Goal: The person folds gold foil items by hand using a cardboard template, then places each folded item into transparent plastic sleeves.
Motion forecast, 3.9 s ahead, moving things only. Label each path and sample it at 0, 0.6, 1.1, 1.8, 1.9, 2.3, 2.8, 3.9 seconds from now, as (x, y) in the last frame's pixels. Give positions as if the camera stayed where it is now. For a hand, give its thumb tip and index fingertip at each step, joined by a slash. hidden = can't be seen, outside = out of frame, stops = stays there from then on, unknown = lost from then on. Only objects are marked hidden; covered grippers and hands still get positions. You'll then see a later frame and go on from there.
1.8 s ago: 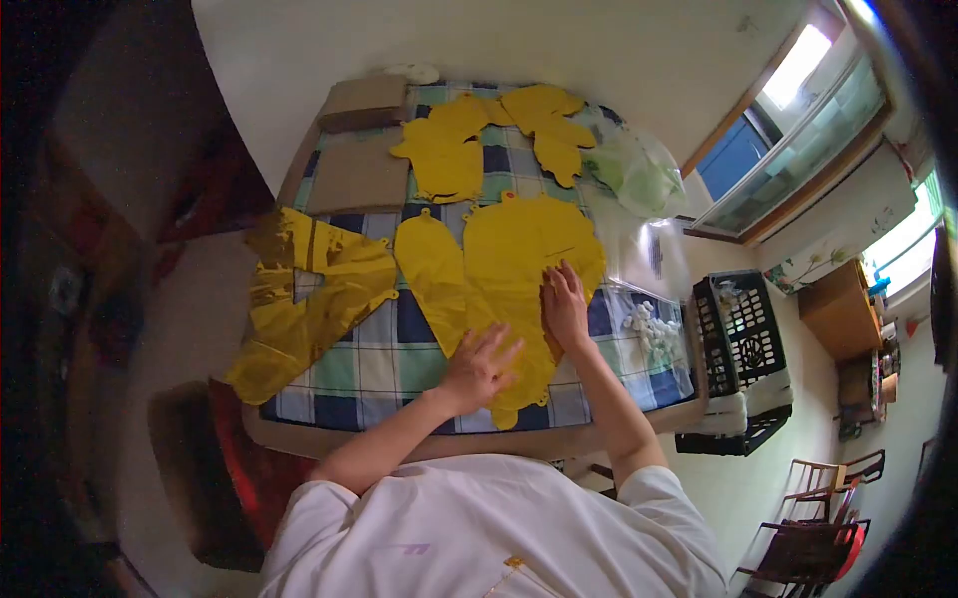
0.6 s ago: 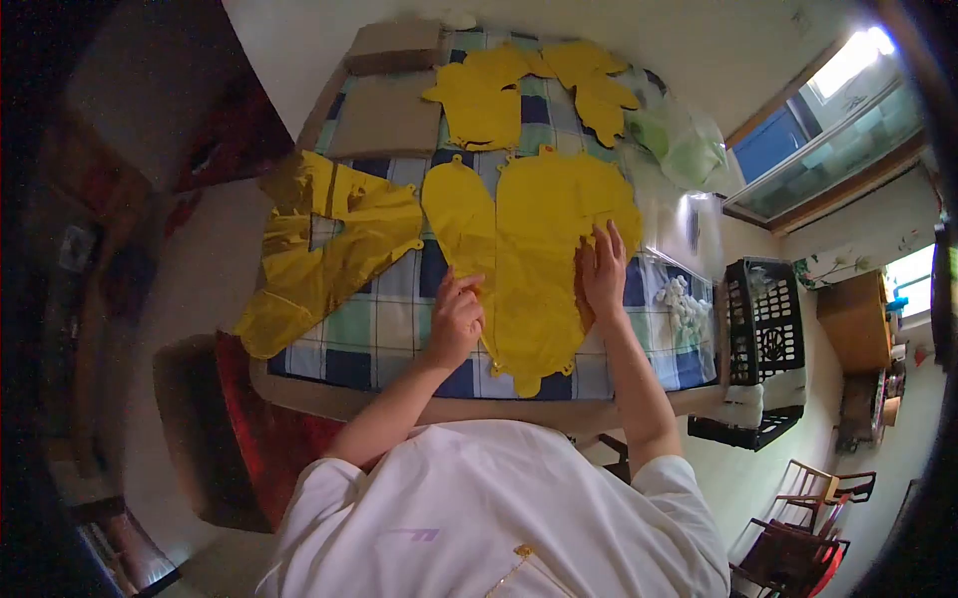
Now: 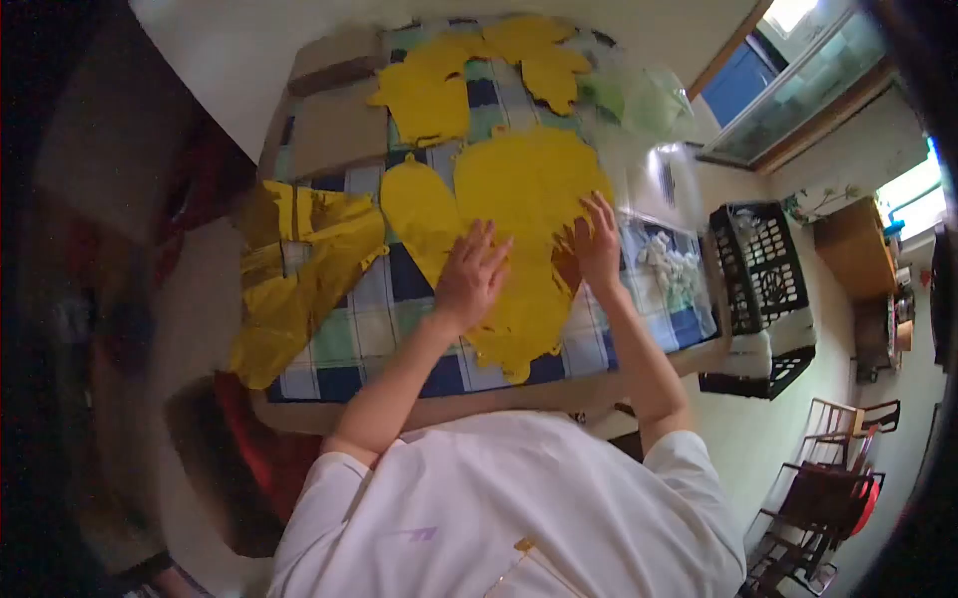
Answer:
left hand: (503, 270)/(509, 241) (460, 284)/(467, 263) (466, 281)/(470, 260) (514, 329)/(529, 297) (519, 315)/(530, 280) (526, 313)/(537, 277) (524, 317)/(529, 283) (524, 318)/(528, 284)
right hand: (579, 224)/(581, 203) (571, 246)/(573, 223) (573, 249)/(571, 228) (574, 245)/(573, 226) (574, 245)/(573, 226) (575, 247)/(573, 225) (587, 230)/(597, 211) (545, 266)/(536, 240)

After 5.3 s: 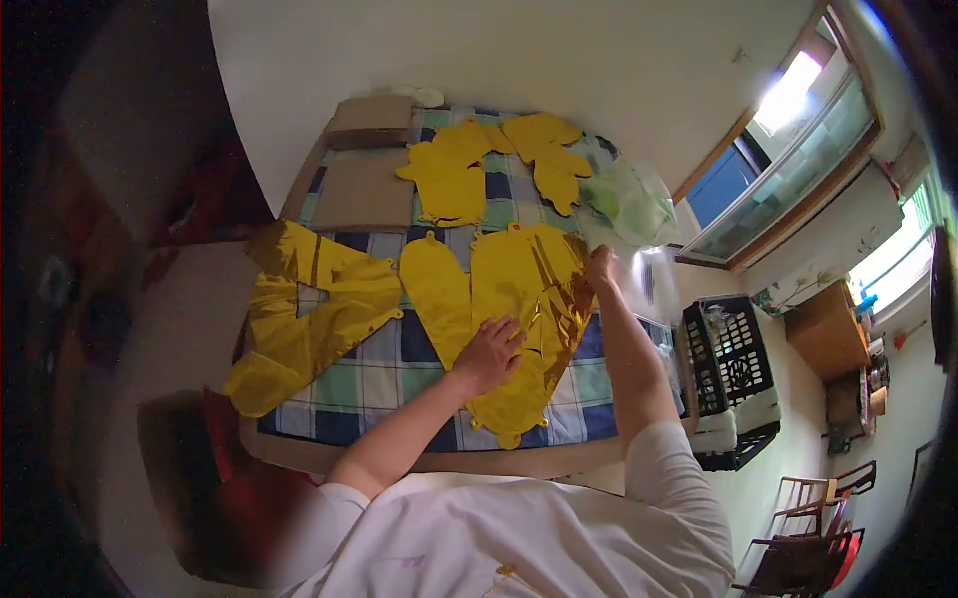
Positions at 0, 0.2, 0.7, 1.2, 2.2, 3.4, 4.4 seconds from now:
right hand: (588, 253)/(592, 255) (587, 250)/(590, 248) (590, 242)/(594, 239) (571, 262)/(583, 262) (514, 279)/(509, 258) (553, 233)/(549, 234) (552, 248)/(561, 237)

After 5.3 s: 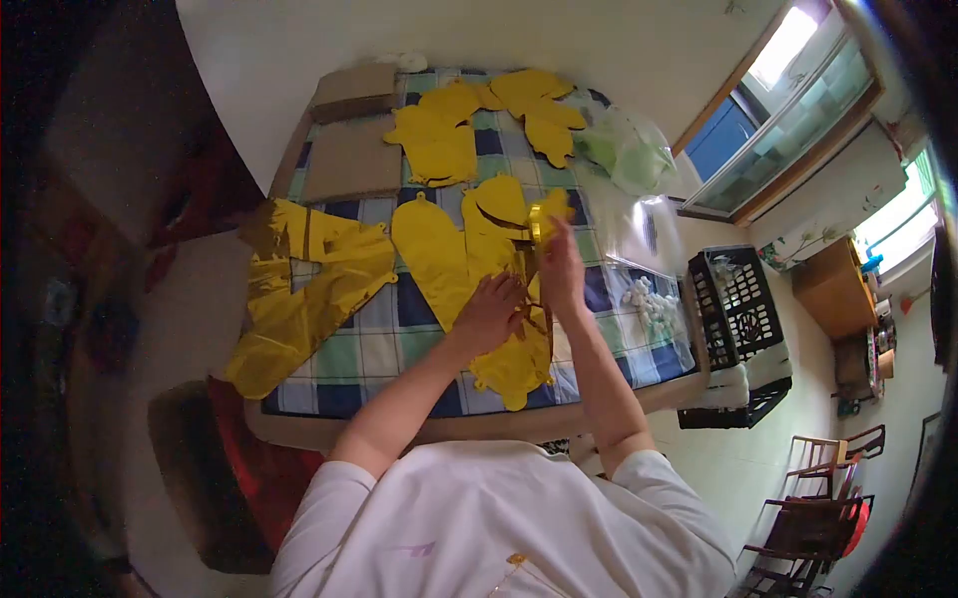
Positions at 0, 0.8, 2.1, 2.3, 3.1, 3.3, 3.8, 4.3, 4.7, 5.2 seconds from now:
left hand: (518, 317)/(521, 289) (517, 312)/(515, 298) (514, 246)/(517, 222) (511, 261)/(517, 224) (513, 244)/(518, 222) (515, 245)/(517, 225) (517, 236)/(522, 220) (507, 250)/(512, 226) (458, 248)/(447, 229) (453, 223)/(437, 215)
right hand: (540, 257)/(550, 224) (529, 275)/(526, 251) (525, 218)/(523, 197) (521, 197)/(521, 178) (574, 370)/(551, 365) (569, 316)/(556, 295) (523, 267)/(528, 243) (525, 270)/(525, 247) (521, 268)/(522, 246) (506, 270)/(506, 246)

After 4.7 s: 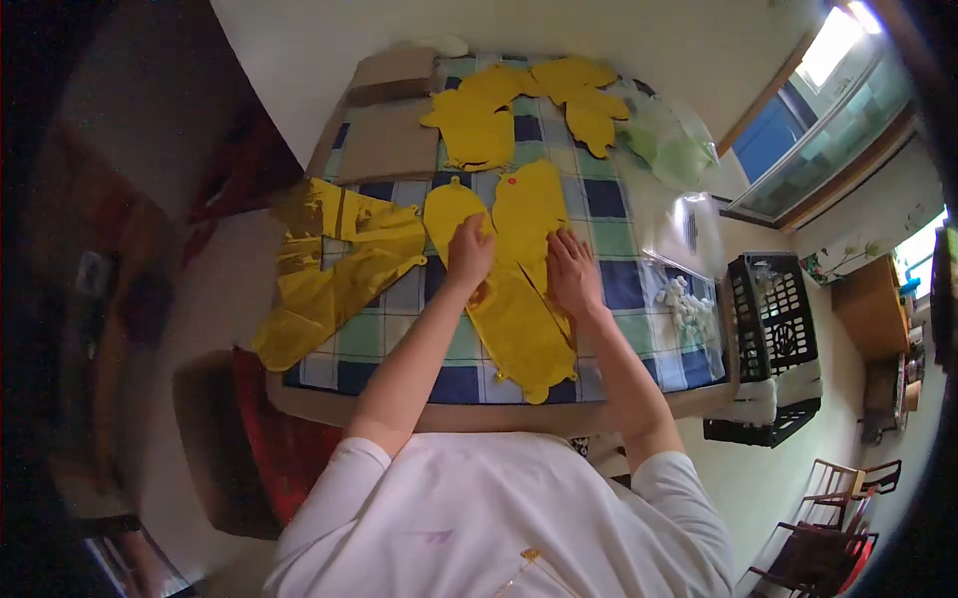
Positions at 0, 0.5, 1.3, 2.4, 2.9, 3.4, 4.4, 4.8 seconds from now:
large gold foil balloon: (518, 278) (518, 274) (525, 275) (535, 277) stops
left hand: (489, 234)/(479, 215) (486, 209)/(471, 199) (526, 236)/(477, 193) (524, 258)/(522, 230) (532, 231)/(536, 207) unknown
right hand: (553, 259)/(555, 236) (538, 260)/(539, 235) (539, 257)/(540, 234) (559, 246)/(563, 220) (538, 260)/(542, 237) stops

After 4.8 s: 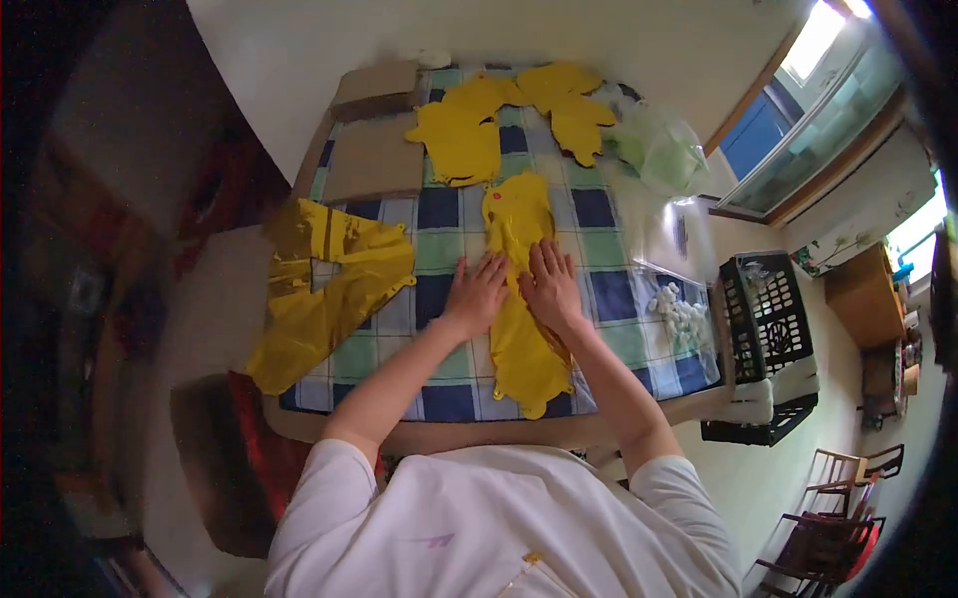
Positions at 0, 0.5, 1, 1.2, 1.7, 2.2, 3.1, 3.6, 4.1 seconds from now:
left hand: (504, 288)/(502, 259) (499, 258)/(495, 226) (497, 380)/(493, 322) (500, 372)/(495, 315) (526, 286)/(522, 252) (525, 289)/(522, 255) (522, 286)/(523, 252) (378, 177)/(379, 174) (378, 179)/(379, 175)
right hand: (524, 275)/(538, 245) (523, 279)/(532, 249) (522, 277)/(532, 246) (523, 275)/(532, 246) (533, 273)/(535, 243) (606, 212)/(613, 192) (543, 269)/(540, 243) stops

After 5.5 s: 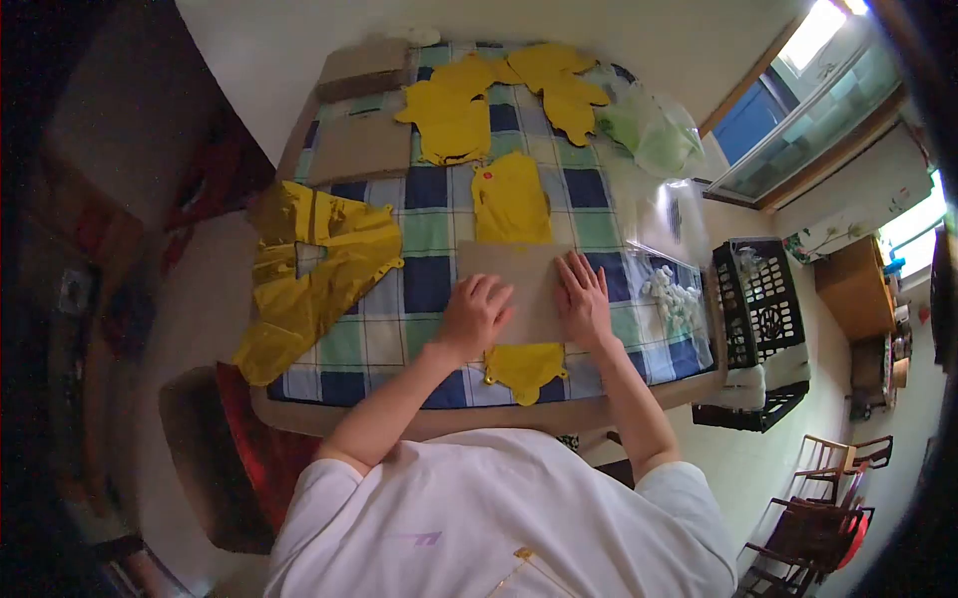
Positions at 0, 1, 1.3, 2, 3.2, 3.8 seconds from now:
large gold foil balloon: (516, 281) (516, 281) (517, 272) (524, 318) stops
left hand: (508, 313)/(508, 288) (506, 319)/(505, 288) (503, 320)/(502, 288) (509, 341)/(504, 287) (513, 295)/(512, 257) unknown
right hand: (561, 289)/(562, 259) (559, 272)/(563, 247) (541, 212)/(549, 202) (549, 254)/(542, 236) (534, 312)/(524, 287) (557, 349)/(551, 325)

